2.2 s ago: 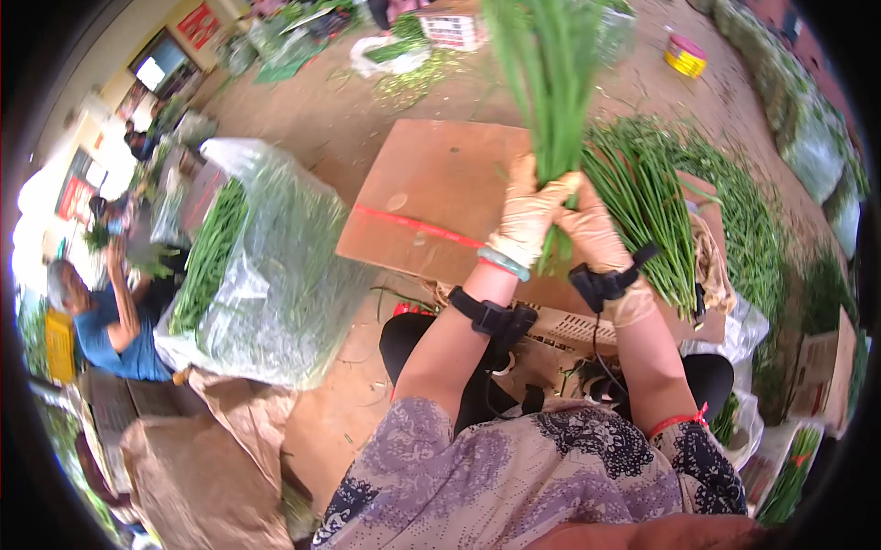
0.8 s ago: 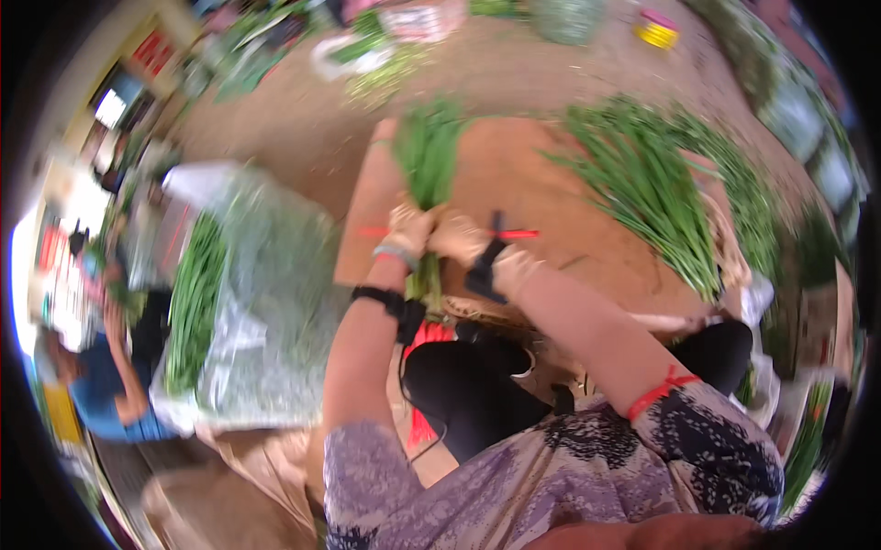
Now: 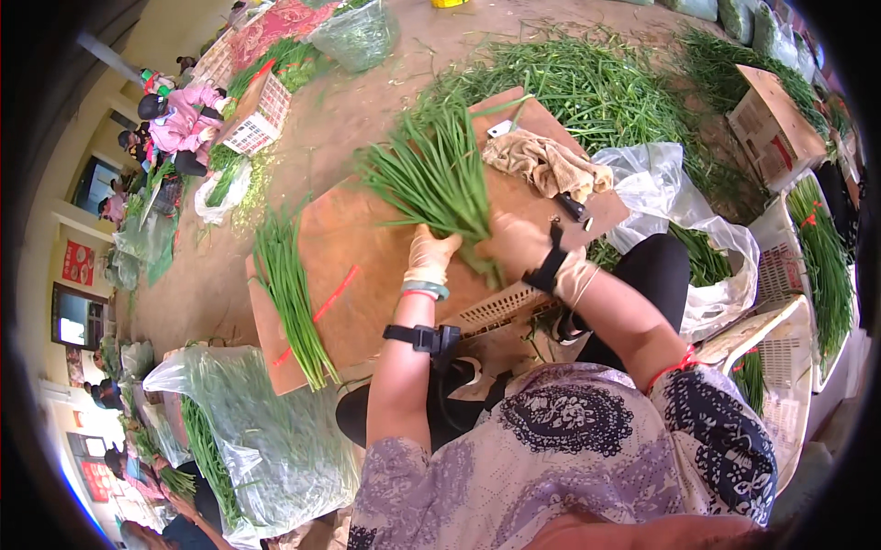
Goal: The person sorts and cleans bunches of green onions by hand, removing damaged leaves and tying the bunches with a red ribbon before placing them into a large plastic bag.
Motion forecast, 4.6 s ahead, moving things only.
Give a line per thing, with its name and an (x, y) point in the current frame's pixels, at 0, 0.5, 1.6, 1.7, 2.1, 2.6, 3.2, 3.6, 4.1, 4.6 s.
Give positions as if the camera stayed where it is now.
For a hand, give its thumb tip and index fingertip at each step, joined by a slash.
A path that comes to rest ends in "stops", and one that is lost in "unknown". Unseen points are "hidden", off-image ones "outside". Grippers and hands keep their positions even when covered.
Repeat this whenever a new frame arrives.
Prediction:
loose heap of green onions: (440, 179) (462, 197) stops
small bunch of green onions: hidden hidden (401, 270) (403, 271) (386, 266) (432, 276) (437, 274) (426, 285) (430, 274) (442, 287)
left hand: (452, 233)/(424, 220) (411, 258)/(361, 249) (430, 305)/(415, 289) (429, 306)/(408, 288) (415, 295)/(398, 281) (443, 309)/(432, 295) (455, 321)/(449, 309) (438, 315)/(448, 301) (433, 301)/(437, 292) (438, 319)/(443, 312)
right hand: (480, 248)/(502, 206) (527, 236)/(534, 222) (530, 195)/(526, 183) (486, 263)/(469, 236) (486, 368)/(470, 371) (445, 273)/(423, 241) (431, 318)/(432, 309) (450, 355)/(456, 349) (447, 263)/(430, 239) (455, 234)/(458, 231)

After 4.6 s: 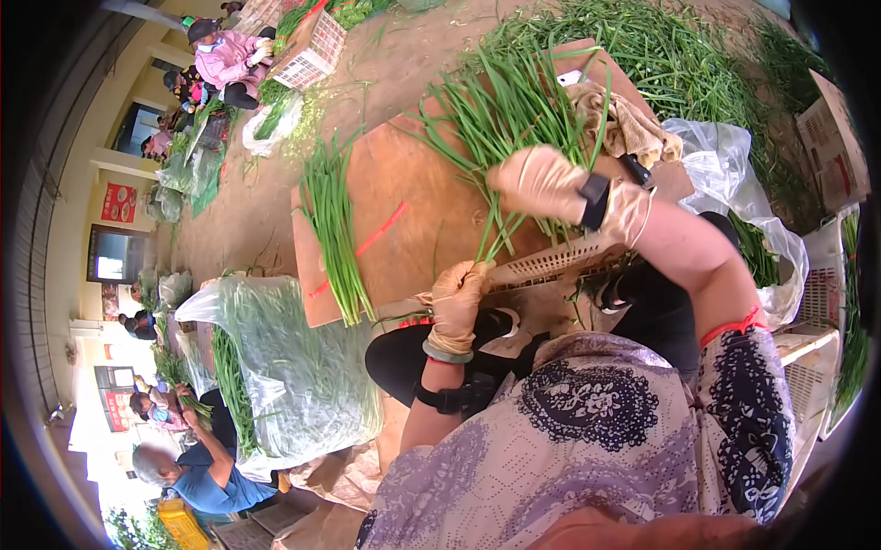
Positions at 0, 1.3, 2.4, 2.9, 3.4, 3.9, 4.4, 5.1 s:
small bunch of green onions: (493, 234) (453, 212) (399, 230) (407, 233) (446, 235) (452, 232) (383, 226) (372, 263)
left hand: (484, 267)/(490, 261) (504, 279)/(497, 255) (389, 242)/(435, 228) (433, 241)/(437, 242) (475, 255)/(462, 250) (486, 258)/(468, 251) (417, 267)/(403, 257) (391, 269)/(390, 263)
right hand: (512, 180)/(516, 178) (475, 266)/(481, 255) (599, 119)/(596, 110) (505, 244)/(512, 232) (477, 284)/(477, 273) (487, 286)/(480, 278) (481, 269)/(470, 261) outside

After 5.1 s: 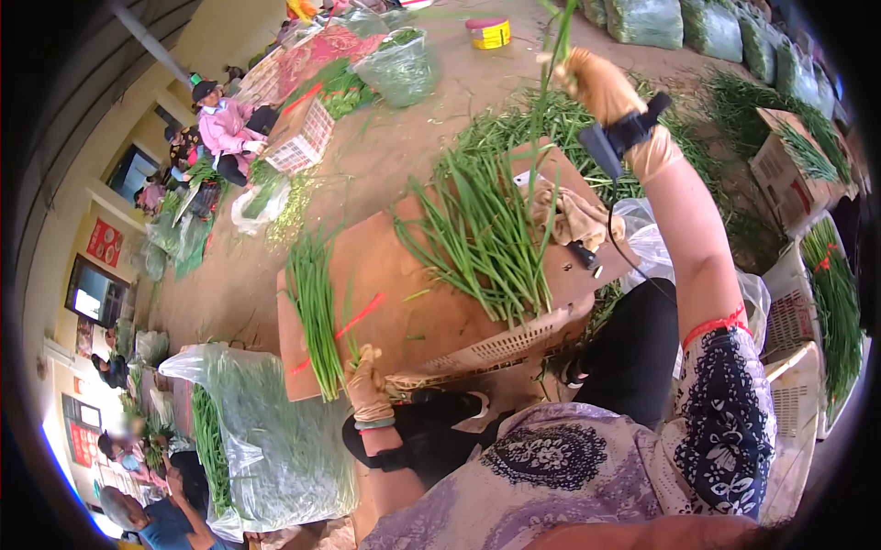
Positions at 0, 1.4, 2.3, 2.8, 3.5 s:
small bunch of green onions: (350, 344) (436, 294) (431, 300) (432, 297) (439, 295)
left hand: (367, 350)/(366, 345) (468, 313)/(457, 314) (447, 340)/(439, 340) (450, 331)/(446, 326) (452, 336)/(446, 334)
right hand: (553, 62)/(542, 65) (465, 335)/(477, 322) (469, 274)/(471, 267) (473, 268)/(466, 250) (469, 284)/(463, 270)

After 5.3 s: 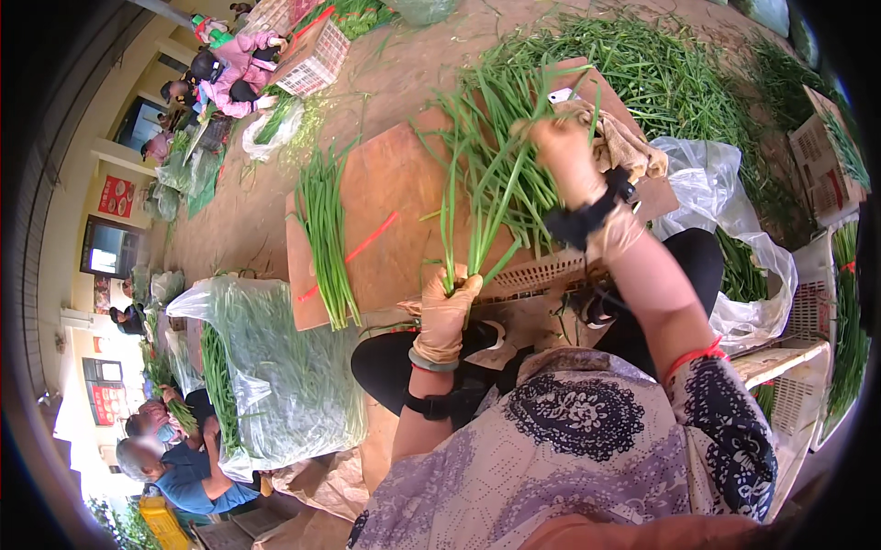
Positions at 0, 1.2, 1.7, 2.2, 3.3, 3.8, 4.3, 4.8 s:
small bunch of green onions: (472, 227) (436, 214) (436, 237) (423, 236) (353, 231) (371, 225) (423, 227) (406, 215)
crumpled beige cloth: (624, 147) (604, 136) stops
left hand: (478, 278)/(469, 274) (463, 226)/(457, 216) (463, 247)/(471, 247) (454, 262)/(455, 252) (385, 233)/(403, 220) (412, 231)/(431, 225) (459, 246)/(462, 244) (434, 220)/(433, 217)
right hand: (533, 124)/(526, 133) (596, 110)/(609, 102) (501, 281)/(503, 273) (653, 81)/(644, 55) (587, 148)/(600, 143) (554, 98)/(547, 75) (487, 295)/(459, 288) (529, 290)/(500, 285)

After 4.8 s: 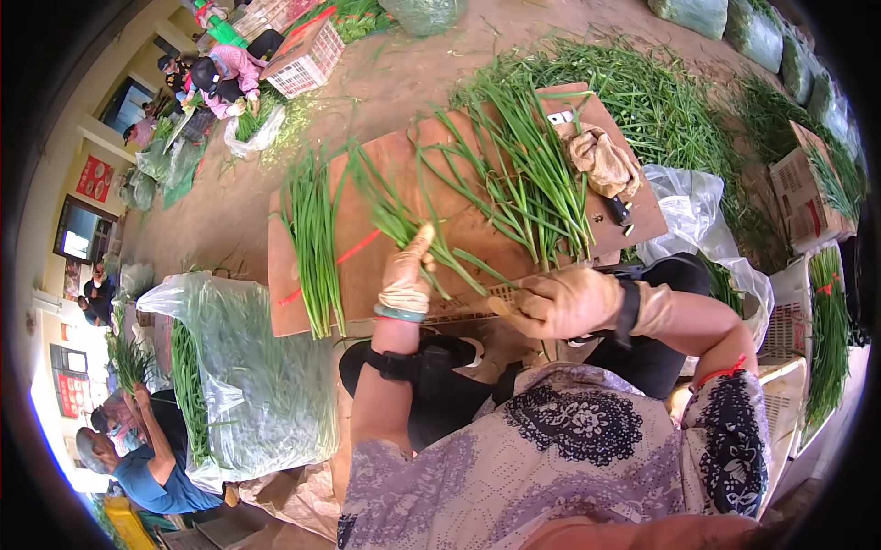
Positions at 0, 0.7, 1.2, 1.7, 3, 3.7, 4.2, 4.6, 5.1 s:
small bunch of green onions: (399, 223) (371, 222) (405, 225) (421, 227) (374, 229) (388, 234) (396, 232) (354, 235) (348, 218)
left hand: (428, 229)/(426, 227) (382, 226)/(400, 223) (442, 232)/(440, 237) (452, 246)/(451, 254) (401, 247)/(413, 241) (405, 255)/(412, 242) (398, 246)/(419, 241) (369, 253)/(385, 237) (380, 248)/(384, 229)
right hand: (530, 304)/(504, 298) (540, 243)/(554, 233) (523, 222)/(523, 228) (474, 310)/(475, 306) (491, 179)/(462, 183) (420, 280)/(414, 294) (444, 300)/(455, 309) (479, 300)/(496, 291) (567, 105)/(550, 97)

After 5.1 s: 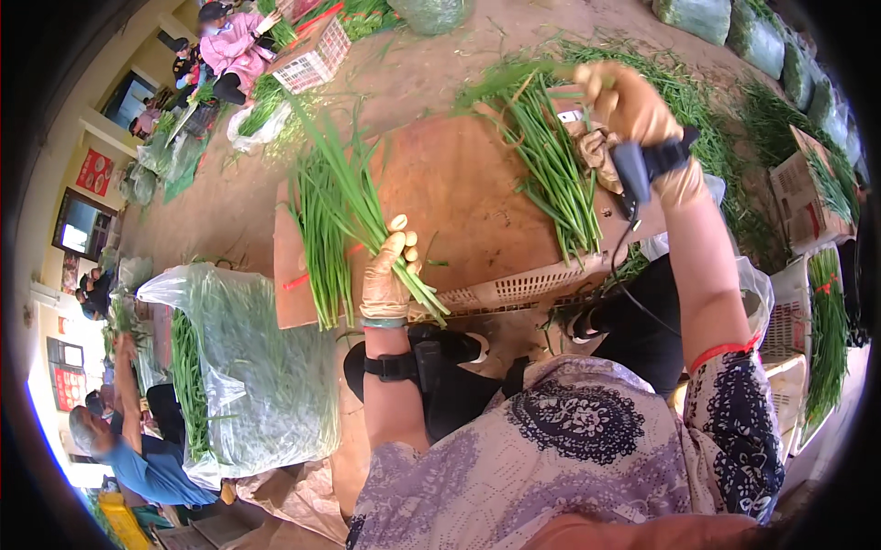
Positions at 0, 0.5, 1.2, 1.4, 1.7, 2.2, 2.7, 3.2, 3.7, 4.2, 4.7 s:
small bunch of green onions: (362, 209) (401, 216) (400, 223) (406, 217) (437, 212) (473, 214) (475, 208) (478, 187) (349, 210) (340, 167) (413, 192)
left hand: (394, 238)/(397, 221) (435, 229)/(434, 223) (432, 240)/(428, 236) (430, 243)/(426, 231) (466, 252)/(455, 234) (472, 266)/(464, 249) (477, 264)/(469, 248) (475, 261)/(462, 245) (385, 229)/(382, 215) (371, 192)/(372, 185) (438, 207)/(443, 204)
right hand: (576, 104)/(560, 96) (472, 255)/(464, 246) (508, 294)/(515, 298) (597, 166)/(597, 159) (580, 148)/(578, 119) (445, 155)/(434, 144) (445, 168)/(451, 172) (467, 85)/(455, 87) (543, 98)/(544, 99) (458, 295)/(459, 294) (588, 221)/(587, 207)

